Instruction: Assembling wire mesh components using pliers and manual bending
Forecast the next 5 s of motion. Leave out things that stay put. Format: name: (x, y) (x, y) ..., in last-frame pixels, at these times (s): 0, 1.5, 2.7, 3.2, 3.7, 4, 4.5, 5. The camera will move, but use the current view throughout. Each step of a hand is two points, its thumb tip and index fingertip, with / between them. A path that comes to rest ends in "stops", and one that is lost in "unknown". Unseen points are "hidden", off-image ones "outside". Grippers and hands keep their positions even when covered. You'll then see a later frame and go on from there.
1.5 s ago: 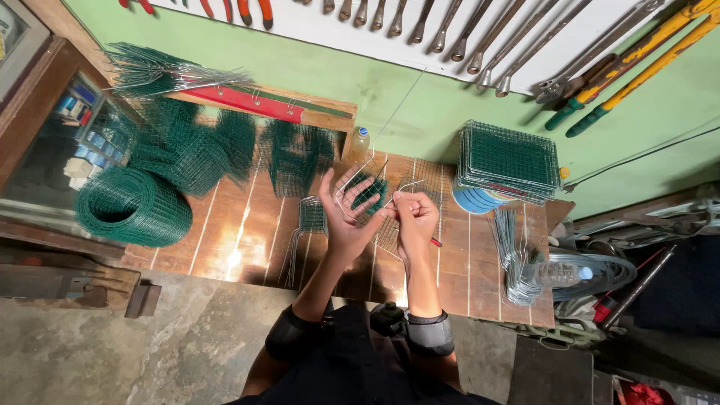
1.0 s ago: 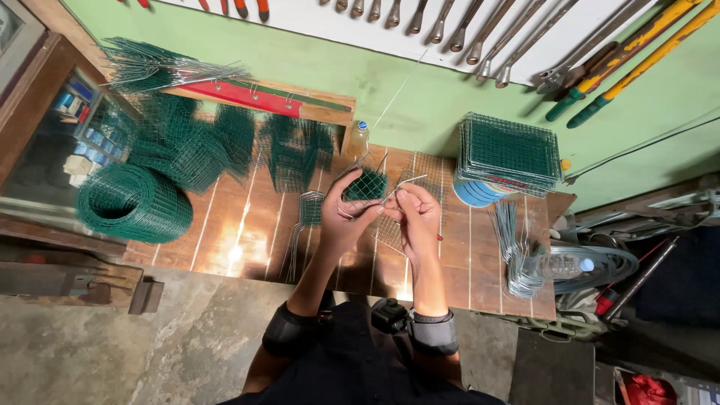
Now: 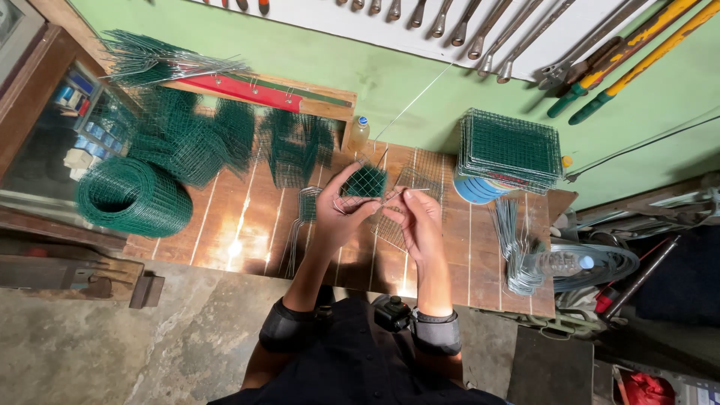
wire mesh piece with bent wire frame: (366, 185) (366, 186) (372, 186) (387, 189) (397, 191) (397, 188) (400, 190) (382, 188)
red-handled pliers: (437, 235) (437, 235) (437, 235) (437, 235) (437, 235) (437, 235) (437, 235) (410, 235)
left hand: (374, 204)/(358, 165) (380, 208)/(361, 164) (382, 209)/(367, 169) (400, 204)/(379, 169) (412, 209)/(392, 172) (412, 207)/(392, 169) (415, 209)/(396, 171) (399, 205)/(374, 170)
right hand: (407, 194)/(396, 190) (404, 198)/(407, 185) (406, 198)/(410, 187) (422, 196)/(431, 188) (430, 198)/(441, 198) (430, 198)/(444, 192) (430, 198)/(446, 201) (403, 228)/(415, 219)

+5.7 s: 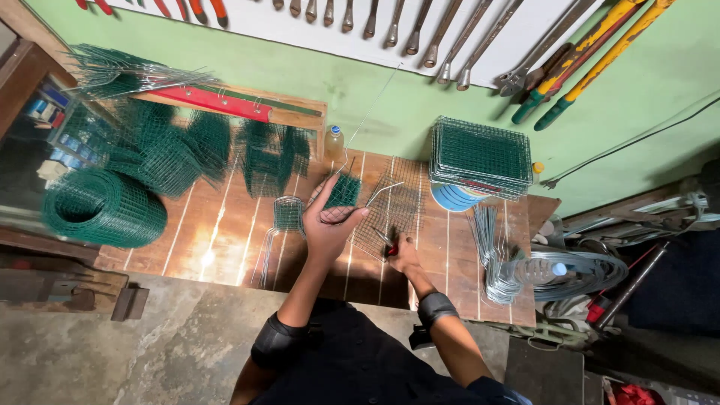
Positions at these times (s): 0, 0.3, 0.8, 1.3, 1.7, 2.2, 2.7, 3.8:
wire mesh piece with bent wire frame: (347, 194) (352, 196) (355, 196) (358, 199) (356, 200) (360, 202) (376, 205) (369, 210)
red-handled pliers: (391, 246) (398, 242) (398, 221) (392, 220) (391, 220) (397, 229) (410, 226) (392, 230)
left hand: (366, 211)/(339, 177) (371, 213)/(345, 179) (373, 215)/(347, 180) (373, 217)/(349, 183) (370, 218)/(346, 184) (370, 225)/(351, 181) (369, 231)/(364, 190) (375, 217)/(365, 202)
right hand: (387, 255)/(397, 236) (391, 248)/(389, 239) (393, 221)/(390, 219) (391, 222)/(388, 221) (388, 222)/(386, 225) (389, 225)/(392, 225) (398, 226)/(402, 216) (398, 225)/(387, 233)

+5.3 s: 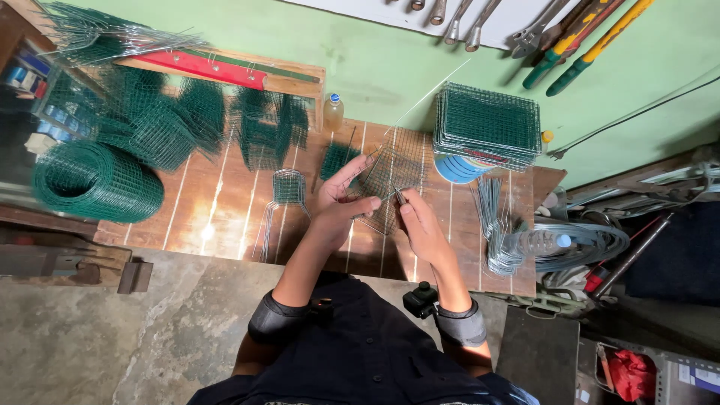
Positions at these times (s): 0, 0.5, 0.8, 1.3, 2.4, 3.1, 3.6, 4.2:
wire mesh piece with bent wire frame: (376, 182) (381, 184) (381, 185) (381, 182) (319, 156) (339, 143) (357, 146) (367, 151)
red-handled pliers: (403, 202) (408, 205) (404, 202) (401, 204) (372, 203) stops
left hand: (375, 203)/(365, 156) (375, 208)/(376, 168) (373, 208)/(378, 168) (372, 205)/(374, 168) (307, 163)/(279, 132) (343, 154)/(317, 115) (342, 153)/(342, 131) (351, 161)/(348, 143)
right hand: (403, 206)/(394, 202) (400, 208)/(399, 198) (403, 207)/(400, 194) (399, 204)/(398, 203) (373, 190)/(387, 173) (358, 160)/(378, 130) (386, 157)/(400, 140) (399, 156)/(411, 144)

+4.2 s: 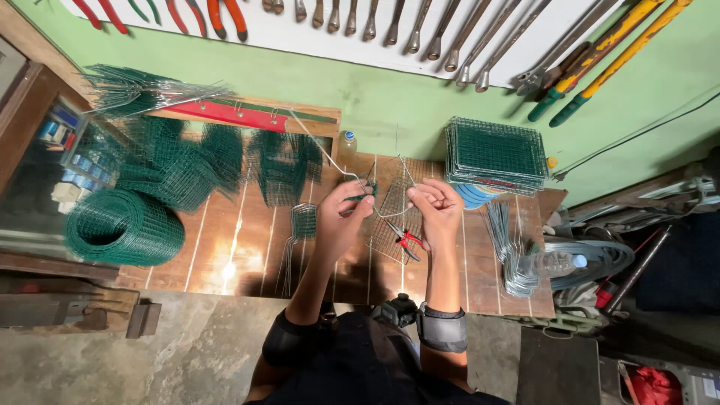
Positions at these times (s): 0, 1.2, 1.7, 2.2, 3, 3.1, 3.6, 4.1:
wire mesh piece with bent wire frame: (382, 189) (396, 200) (398, 203) stops
left hand: (369, 200)/(365, 182) (382, 217)/(377, 199) (385, 223)/(383, 206) (389, 225)/(386, 210) (383, 223)/(383, 211) (384, 224)/(384, 211) (382, 221)/(385, 210) (381, 221)/(379, 206)
right hand: (413, 192)/(423, 181) (425, 199)/(432, 186) (430, 195)/(435, 188) (432, 200)/(435, 203) (430, 199)/(440, 203) (430, 199)/(440, 204) (432, 199)/(444, 200) (431, 203)/(444, 197)

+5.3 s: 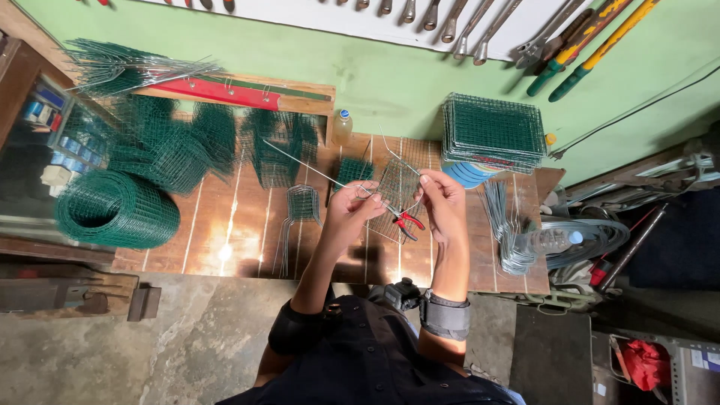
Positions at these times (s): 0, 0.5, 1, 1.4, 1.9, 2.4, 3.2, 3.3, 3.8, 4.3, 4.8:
wire mesh piece with bent wire frame: (394, 183) (382, 170) (384, 170) (384, 168) (374, 162) (369, 164) stops
left hand: (376, 197)/(377, 184) (367, 189)/(367, 176) (370, 189)/(372, 179) (369, 188)/(369, 175) (361, 185)/(361, 173) (357, 185)/(356, 171) stops
right hand: (423, 180)/(421, 173) (409, 180)/(417, 160) (415, 178)/(422, 157) (415, 178)/(424, 155) (390, 196)/(394, 186) (385, 198)/(387, 188) (378, 195)/(385, 192) (379, 190)/(386, 188) (380, 189)/(397, 179) (381, 188)/(399, 178) (384, 188)/(405, 177)

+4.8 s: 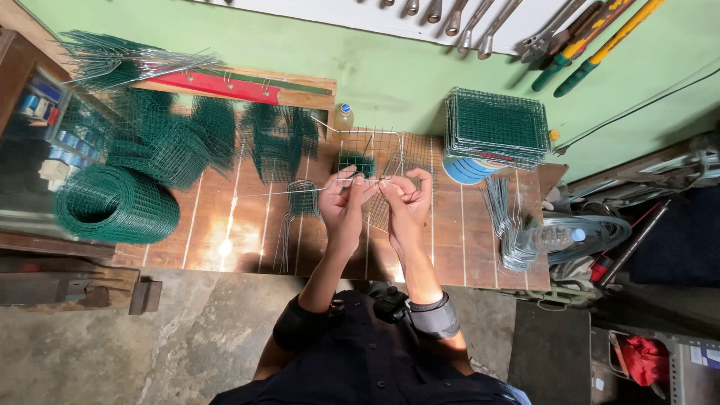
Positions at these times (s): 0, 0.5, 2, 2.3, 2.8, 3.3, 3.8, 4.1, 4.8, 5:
wire mesh piece with bent wire frame: (370, 155) (371, 157) (362, 170) (357, 172) (353, 166) (354, 155) (355, 162) stops
red-handled pliers: (404, 220) (404, 220) (404, 220) (401, 211) (402, 229) (397, 203) (393, 214) (390, 211) (384, 213) (394, 220)
left hand: (359, 178)/(357, 166) (362, 180)/(359, 168) (374, 190)/(365, 174) (370, 193)/(362, 178) (371, 186)/(358, 171) (370, 177)/(356, 161) (374, 182)/(361, 166) stops
right hand: (385, 185)/(407, 173) (387, 186)/(407, 177) (407, 186)/(411, 175) (395, 227)/(405, 206) (390, 238)/(393, 227) (386, 196)/(382, 191) (387, 193)/(382, 189) (386, 193)/(381, 190) (386, 194)/(386, 194) (388, 194)/(388, 188)

